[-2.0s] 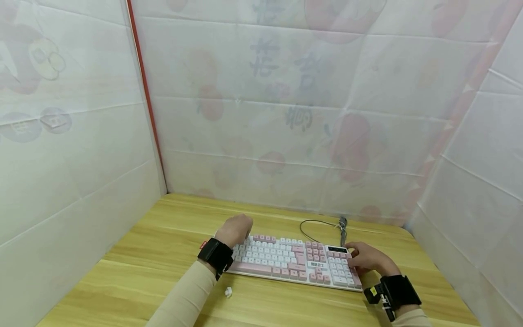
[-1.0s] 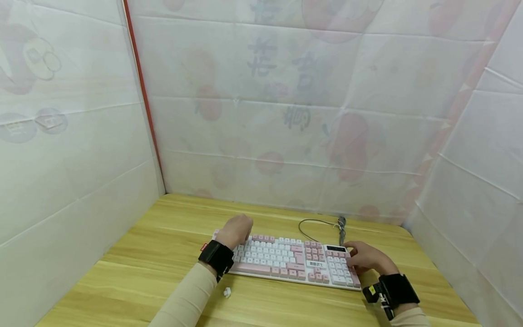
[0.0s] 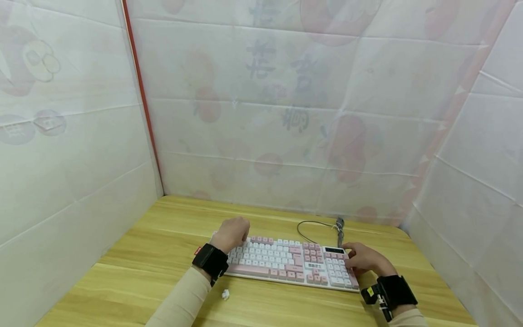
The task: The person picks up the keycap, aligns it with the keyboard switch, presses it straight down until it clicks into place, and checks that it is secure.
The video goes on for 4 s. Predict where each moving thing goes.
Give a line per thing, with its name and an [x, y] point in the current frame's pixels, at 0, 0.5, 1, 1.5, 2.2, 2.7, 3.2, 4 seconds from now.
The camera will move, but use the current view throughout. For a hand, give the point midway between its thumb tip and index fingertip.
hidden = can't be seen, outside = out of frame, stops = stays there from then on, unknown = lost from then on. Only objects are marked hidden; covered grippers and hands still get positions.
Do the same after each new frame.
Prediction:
left hand: [243, 244] [242, 240] [242, 238] [243, 244] [249, 251] [255, 271] [255, 292] [240, 307]

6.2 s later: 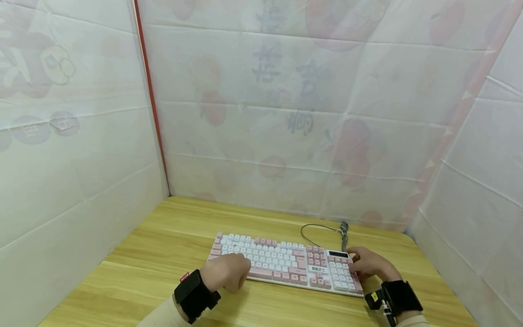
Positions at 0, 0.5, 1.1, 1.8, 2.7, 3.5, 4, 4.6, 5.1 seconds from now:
white keycap: hidden hidden [242, 262] [240, 255] [242, 246] [242, 243] [242, 241] stops
left hand: [235, 289] [234, 281] [240, 270] [240, 263] [248, 253] [248, 249] [247, 246] stops

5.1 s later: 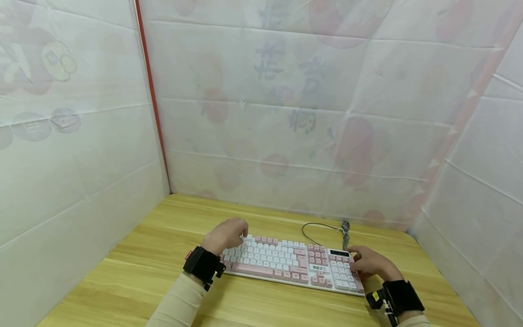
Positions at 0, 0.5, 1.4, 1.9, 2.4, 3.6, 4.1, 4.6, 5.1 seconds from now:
left hand: [247, 243] [242, 243] [237, 242] [237, 245] [234, 244] [237, 242] stops

